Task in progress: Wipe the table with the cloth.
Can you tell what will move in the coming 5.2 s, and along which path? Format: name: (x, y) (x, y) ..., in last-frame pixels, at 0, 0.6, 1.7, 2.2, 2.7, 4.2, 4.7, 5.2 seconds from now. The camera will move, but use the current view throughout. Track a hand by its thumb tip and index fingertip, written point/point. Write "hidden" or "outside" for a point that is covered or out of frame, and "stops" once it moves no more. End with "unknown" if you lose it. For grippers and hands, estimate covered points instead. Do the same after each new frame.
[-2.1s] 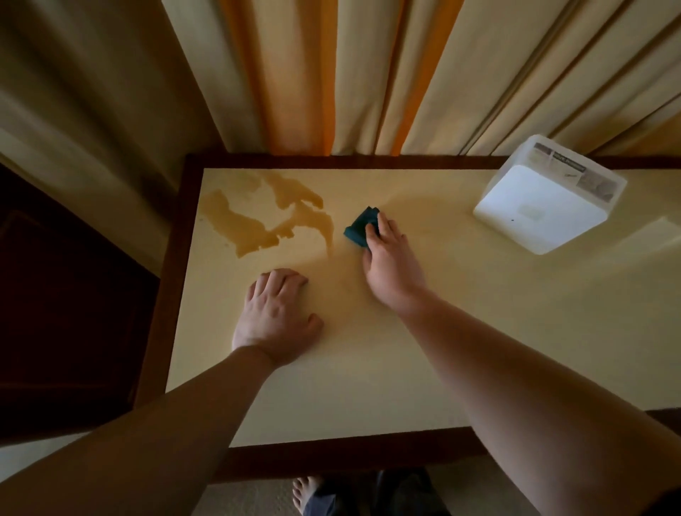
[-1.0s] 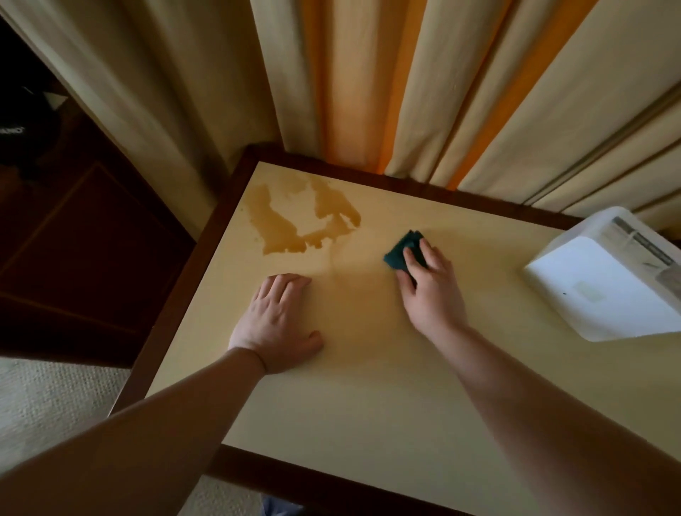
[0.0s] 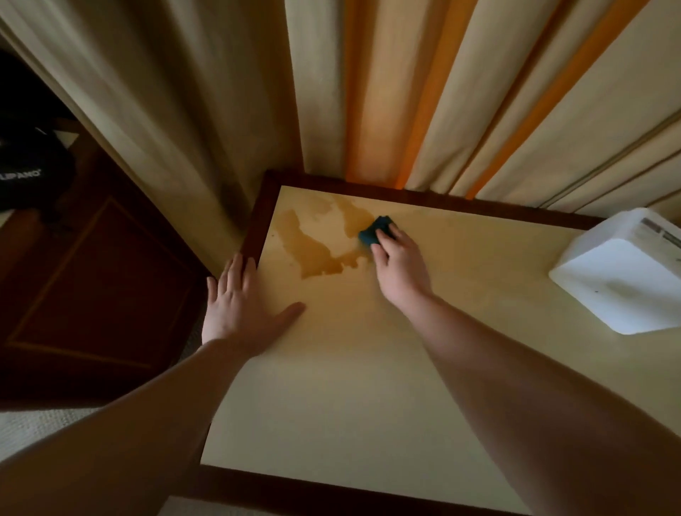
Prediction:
dark teal cloth: (376, 231) (392, 222) (296, 207) (319, 196) (290, 244) (334, 263) (299, 283) (317, 265)
left hand: (303, 299)/(246, 255) (303, 299)/(244, 252) (303, 298)/(242, 251) (302, 298)/(244, 252) (303, 298)/(238, 250) (304, 302)/(239, 252) (294, 294)/(242, 253) (272, 293)/(249, 255)
right hand: (375, 242)/(380, 229) (393, 236)/(397, 225) (302, 219)/(300, 206) (324, 203)/(326, 194) (305, 262)/(292, 245) (347, 283)/(338, 263) (313, 307)/(302, 287) (325, 286)/(316, 267)

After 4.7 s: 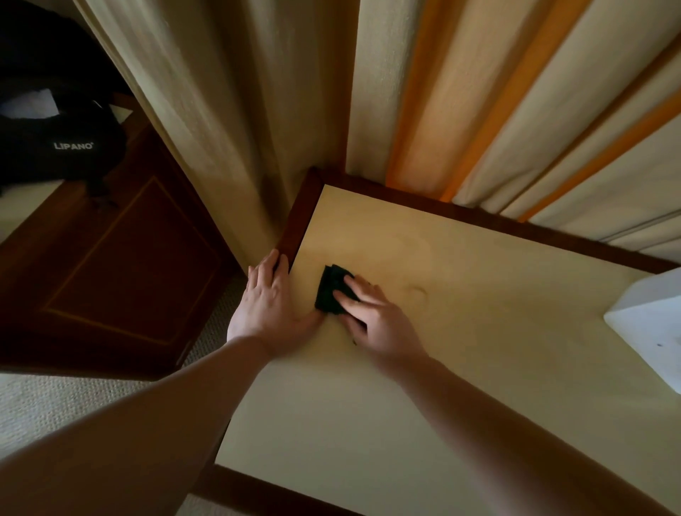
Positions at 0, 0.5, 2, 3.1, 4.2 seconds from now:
dark teal cloth: (333, 289) (355, 274) (386, 307) (398, 306) (391, 209)
left hand: (329, 301)/(279, 251) (305, 297)/(286, 254) (311, 300)/(289, 258) (312, 300)/(290, 258) (312, 281)/(287, 254)
right hand: (345, 317)/(335, 294) (361, 296)/(353, 275) (390, 339)/(383, 313) (402, 329)/(395, 317) (393, 227)/(389, 213)

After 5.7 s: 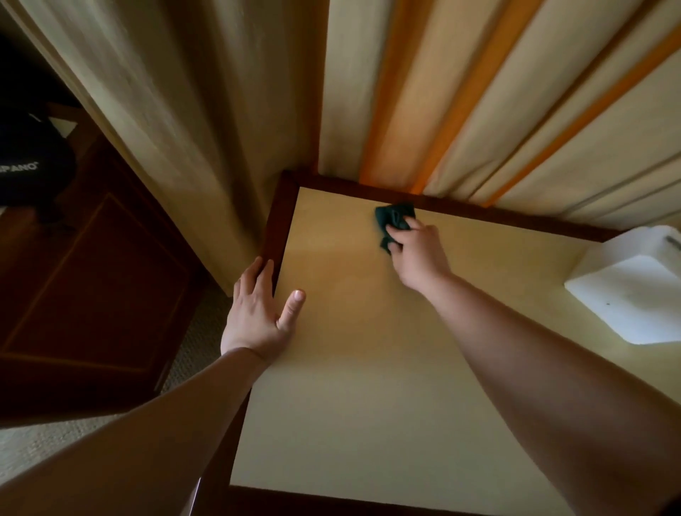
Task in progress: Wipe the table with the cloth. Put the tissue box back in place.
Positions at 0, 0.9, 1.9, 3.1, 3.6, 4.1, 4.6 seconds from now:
dark teal cloth: (393, 222) (353, 309) (450, 397) (486, 416) stops
white tissue box: (632, 286) (632, 286) (632, 286) (632, 286) outside (672, 272) (436, 251)
left hand: (297, 287)/(266, 261) (303, 286)/(270, 260) (320, 309)/(273, 268) (674, 289)/(629, 236) outside/(625, 234) (579, 263)/(523, 208) (403, 280)/(365, 209)
right hand: (390, 241)/(386, 225) (366, 338)/(352, 317) (460, 445)/(448, 415) outside outside (618, 300)/(637, 269) (442, 288)/(477, 198)

